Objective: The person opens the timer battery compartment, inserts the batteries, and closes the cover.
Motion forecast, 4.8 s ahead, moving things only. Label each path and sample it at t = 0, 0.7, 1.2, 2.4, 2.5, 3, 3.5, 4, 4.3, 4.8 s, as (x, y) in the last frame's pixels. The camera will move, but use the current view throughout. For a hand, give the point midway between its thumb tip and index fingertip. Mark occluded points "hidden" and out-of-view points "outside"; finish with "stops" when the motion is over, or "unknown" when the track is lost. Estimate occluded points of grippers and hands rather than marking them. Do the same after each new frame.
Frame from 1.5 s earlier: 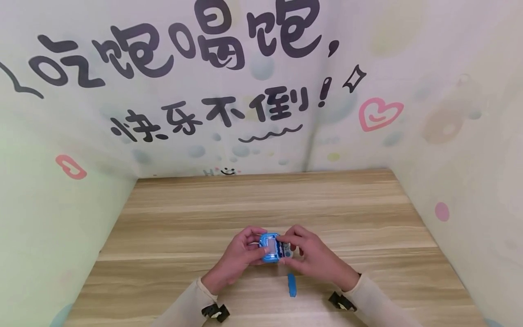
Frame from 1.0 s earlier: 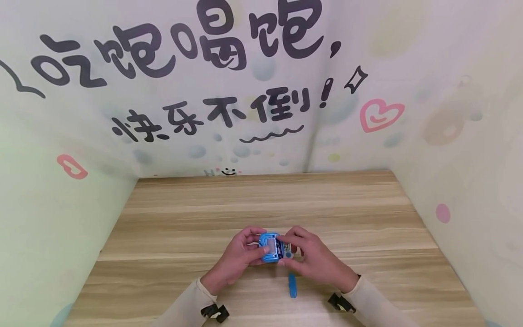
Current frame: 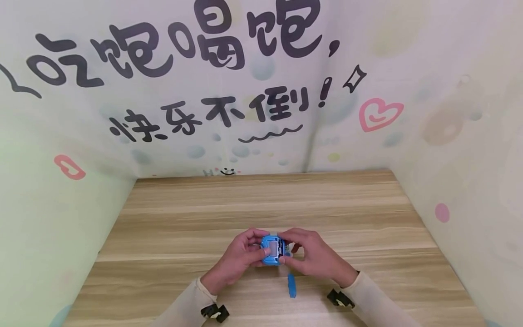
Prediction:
blue digital timer: (273, 250) (272, 251) (273, 253) (261, 248) stops
dark AAA battery: (281, 248) (279, 248) (281, 250) (267, 247) (267, 247) (268, 248) stops
left hand: (269, 242) (268, 243) (269, 244) (256, 239) (256, 240) stops
right hand: (276, 248) (276, 249) (276, 251) (287, 263) (287, 267) (288, 282) stops

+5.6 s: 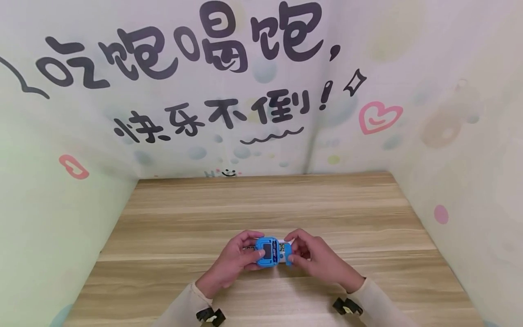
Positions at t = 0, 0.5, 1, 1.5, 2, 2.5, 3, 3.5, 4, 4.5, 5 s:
blue digital timer: (267, 252) (270, 250) (271, 250) (272, 250) (273, 252) (273, 252) (271, 250) (271, 249) (272, 248) (273, 239) (272, 240)
blue battery cover: (288, 253) (283, 249) (283, 249) (281, 250) (281, 252) (281, 252) (280, 250) (279, 249) (280, 247) hidden hidden
right hand: (285, 250) (281, 242) (280, 243) (278, 244) (279, 247) (280, 249) (279, 247) (278, 249) (280, 245) (278, 244) (276, 242)

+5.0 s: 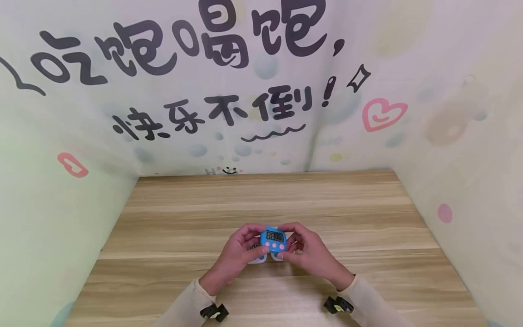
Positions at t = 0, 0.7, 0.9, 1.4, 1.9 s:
blue digital timer: (274, 240) (258, 244) (250, 244) (233, 245) (225, 250)
left hand: (265, 239) (253, 241) (247, 241) (231, 244) (222, 251)
right hand: (278, 242) (260, 243) (253, 243) (234, 245) (226, 252)

